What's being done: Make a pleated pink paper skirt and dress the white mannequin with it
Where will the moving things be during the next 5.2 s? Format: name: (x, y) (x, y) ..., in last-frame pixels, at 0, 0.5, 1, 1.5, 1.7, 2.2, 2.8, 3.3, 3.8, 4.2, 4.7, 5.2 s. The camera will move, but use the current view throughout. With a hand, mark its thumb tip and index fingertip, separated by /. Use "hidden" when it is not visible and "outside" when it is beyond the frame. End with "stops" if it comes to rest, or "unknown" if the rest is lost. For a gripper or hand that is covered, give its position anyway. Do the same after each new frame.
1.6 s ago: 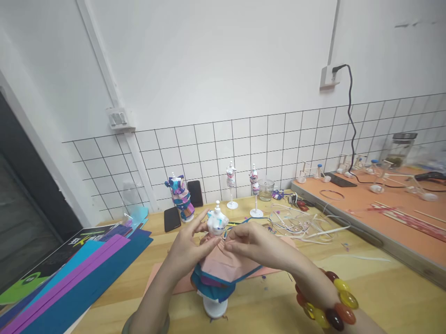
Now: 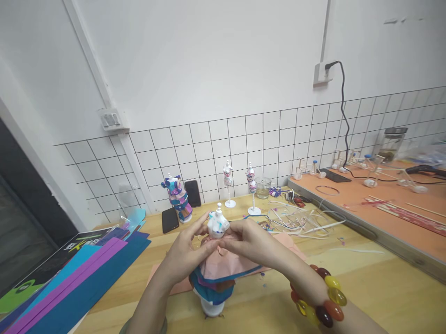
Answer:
white mannequin with layered dress: (215, 260) (214, 259) (214, 258) (213, 258) (213, 259) (213, 259) (213, 260) (213, 260) (213, 261) (204, 260) (203, 267) (201, 267)
pink paper skirt with blue trim: (226, 264) (226, 264) (227, 262) (227, 263) (230, 264) (230, 262) (231, 263) (231, 264) (231, 265) (210, 245) (198, 244) (197, 244)
left hand: (217, 240)/(210, 210) (218, 239)/(212, 210) (218, 239)/(212, 211) (213, 239)/(210, 211) (214, 240)/(210, 212) (217, 241)/(214, 212) (214, 238)/(212, 212) (219, 241)/(216, 212) (216, 240)/(220, 215) (207, 228)/(204, 211) (201, 222)/(198, 216) (199, 221)/(196, 213)
right hand: (220, 243)/(222, 252) (224, 241)/(219, 248) (225, 241)/(222, 249) (222, 242)/(228, 251) (223, 243)/(228, 253) (222, 242)/(232, 250) (222, 242)/(230, 252) (222, 243)/(228, 250) (222, 243)/(224, 249) (216, 261)/(206, 235) (211, 253)/(206, 258) (210, 262)/(203, 268)

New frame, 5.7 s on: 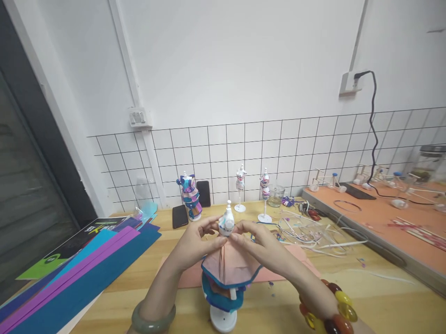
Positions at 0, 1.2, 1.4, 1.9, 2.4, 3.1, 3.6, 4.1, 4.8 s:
pink paper skirt with blue trim: (231, 263) (234, 262) (236, 262) (238, 264) (240, 264) (240, 265) (239, 267) (236, 264) (238, 262)
left hand: (228, 238)/(228, 217) (232, 240)/(233, 216) (234, 241)/(233, 217) (234, 241)/(236, 219) (234, 242)/(239, 218) (235, 240)/(241, 222) (232, 241)/(239, 231) (231, 241)/(240, 224) (232, 241)/(240, 222)
right hand: (233, 234)/(234, 240) (234, 244)/(239, 254) (234, 245)/(236, 257) (234, 242)/(240, 252) (233, 241)/(239, 250) (235, 240)/(239, 249) (235, 244)/(236, 251) (234, 245)/(237, 256) (234, 240)/(237, 251)

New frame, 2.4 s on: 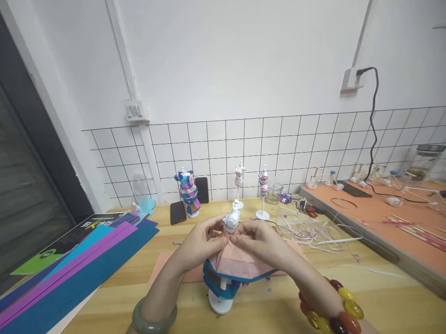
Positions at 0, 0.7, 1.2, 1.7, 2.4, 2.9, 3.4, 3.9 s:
left hand: (232, 239)/(237, 214) (233, 236)/(240, 219) (230, 238)/(238, 228) (229, 238)/(238, 221) (230, 237)/(239, 218) (232, 236)/(240, 222) (231, 232)/(236, 220) (232, 234)/(237, 213)

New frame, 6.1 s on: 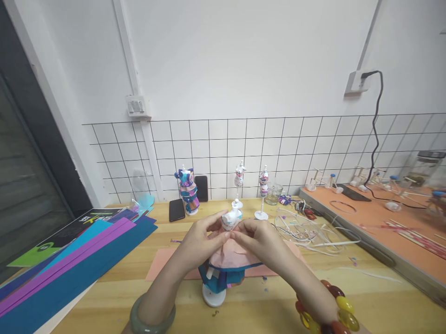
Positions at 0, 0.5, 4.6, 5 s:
white mannequin with layered dress: (222, 258) (220, 255) (230, 251) (231, 253)
pink paper skirt with blue trim: (233, 254) (223, 241) (245, 248) (239, 256)
left hand: (230, 234)/(236, 211) (222, 222)/(223, 206) (231, 228)/(232, 214) (231, 231)/(236, 216)
right hand: (232, 232)/(245, 243) (233, 238)/(230, 227) (261, 211)/(254, 210) (236, 236)/(240, 242)

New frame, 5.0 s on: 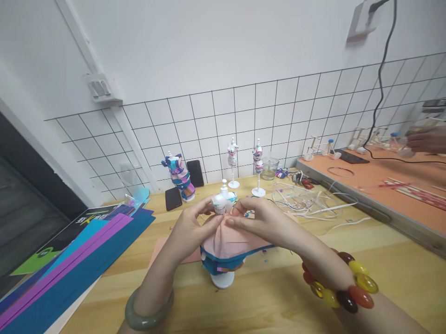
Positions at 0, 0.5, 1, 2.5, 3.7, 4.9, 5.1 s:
white mannequin with layered dress: (223, 238) (224, 239) (223, 240) (224, 241) (215, 248) (223, 240) (223, 240)
pink paper skirt with blue trim: (232, 239) (232, 240) (231, 240) (230, 240) (213, 222) (228, 237) (229, 237)
left hand: (222, 215)/(227, 198) (227, 219)/(230, 201) (222, 216)/(228, 199) (224, 216)/(227, 203) (206, 204)/(205, 203) (219, 211)/(223, 202) (221, 211)/(224, 199)
right hand: (228, 220)/(233, 225) (229, 218)/(234, 227) (234, 217)/(238, 228) (231, 216)/(238, 227) (228, 236)/(214, 229) (231, 212)/(232, 210) (231, 215)/(237, 221)

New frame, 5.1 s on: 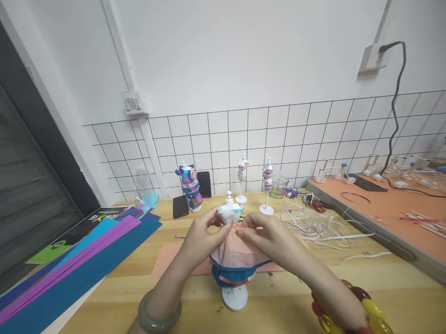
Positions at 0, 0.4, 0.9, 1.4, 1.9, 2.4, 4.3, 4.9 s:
white mannequin with layered dress: (232, 254) (234, 255) (233, 256) (234, 257) (229, 259) (222, 262) (205, 267) (196, 273)
pink paper skirt with blue trim: (238, 251) (238, 255) (238, 256) (237, 256) (239, 244) (234, 237) (219, 247) (201, 248)
yellow and black scissors: (246, 220) (246, 220) (246, 220) (246, 220) (246, 220) (246, 220) (237, 218) (241, 234)
left hand: (231, 224)/(235, 213) (233, 229)/(239, 219) (231, 231)/(238, 218) (230, 232)/(238, 220) (225, 222)/(225, 208) (218, 219)/(216, 208) (199, 225)/(201, 213) (182, 236)/(182, 229)
right hand: (240, 230)/(246, 237) (242, 232)/(246, 240) (244, 237)/(240, 247) (243, 235)/(237, 243) (247, 223)/(243, 221) (266, 211)/(263, 208) (238, 218)/(239, 213) (243, 215)/(239, 226)

